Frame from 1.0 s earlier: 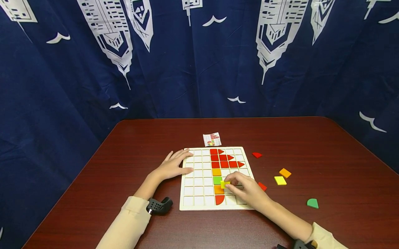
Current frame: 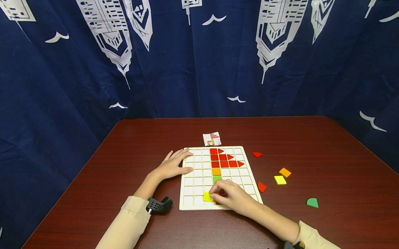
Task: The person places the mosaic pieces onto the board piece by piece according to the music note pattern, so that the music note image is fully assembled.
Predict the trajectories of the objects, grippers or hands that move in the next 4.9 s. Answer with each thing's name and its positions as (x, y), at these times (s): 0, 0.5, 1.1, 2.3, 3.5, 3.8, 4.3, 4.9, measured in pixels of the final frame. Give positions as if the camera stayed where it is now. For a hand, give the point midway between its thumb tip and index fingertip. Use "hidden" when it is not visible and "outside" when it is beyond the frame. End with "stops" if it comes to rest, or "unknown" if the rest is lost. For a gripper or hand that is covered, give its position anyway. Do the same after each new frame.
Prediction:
right hand: (215, 196) (214, 194) (215, 199) (238, 189) (291, 177) (287, 180) (285, 184) (285, 184)

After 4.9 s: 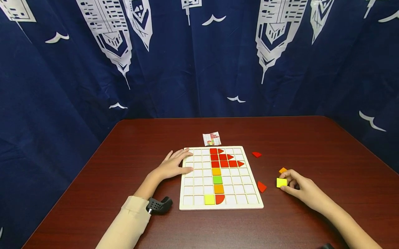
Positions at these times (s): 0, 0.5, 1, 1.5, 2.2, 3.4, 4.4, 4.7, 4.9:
yellow square tile: (282, 183) (274, 180) (258, 177) (232, 179) (210, 186) (209, 190) stops
right hand: (285, 184) (277, 181) (262, 178) (236, 180) (213, 185) (211, 190) (215, 192) (218, 189) (221, 183)

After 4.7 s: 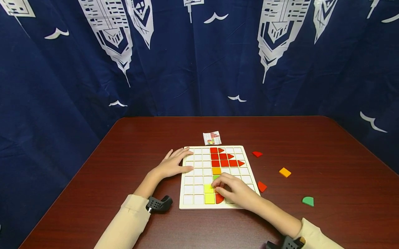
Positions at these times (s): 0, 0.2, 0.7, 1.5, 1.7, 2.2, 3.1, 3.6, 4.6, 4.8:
red quarter-circle tile: (257, 154) (257, 154) (257, 154) (257, 154) (256, 154) (259, 153) (263, 155) (261, 151) (252, 151) (243, 154)
right hand: (218, 188) (222, 182) (240, 162) (262, 151) (262, 151) (261, 154) (262, 155) (262, 151) (253, 152) (245, 155)

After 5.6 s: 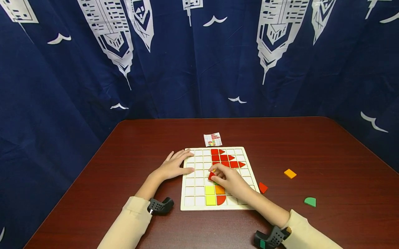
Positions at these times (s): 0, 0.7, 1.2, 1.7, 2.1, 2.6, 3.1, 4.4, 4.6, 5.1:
right hand: (214, 175) (209, 179) (209, 180) (211, 181) (211, 182) (217, 184) (239, 184) (265, 185) stops

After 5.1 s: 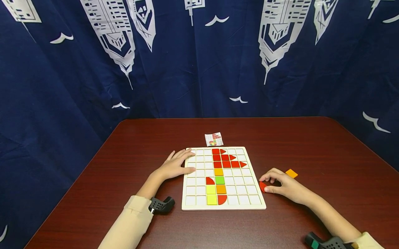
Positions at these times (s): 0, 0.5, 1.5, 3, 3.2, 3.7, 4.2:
red quarter-circle tile: (263, 187) (265, 183) (261, 174) (224, 177) (218, 179) (204, 182) (201, 182)
right hand: (266, 186) (268, 183) (264, 174) (227, 178) (221, 180) (207, 181) (203, 180)

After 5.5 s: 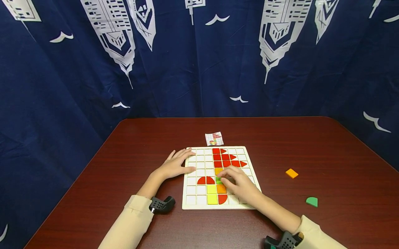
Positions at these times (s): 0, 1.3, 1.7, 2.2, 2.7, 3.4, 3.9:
orange square tile: (292, 173) (292, 173) (292, 172) (291, 172) (281, 171) (253, 169) (223, 176)
right hand: (223, 179) (294, 172) (296, 173) (296, 172) (283, 170) (256, 171) (227, 177)

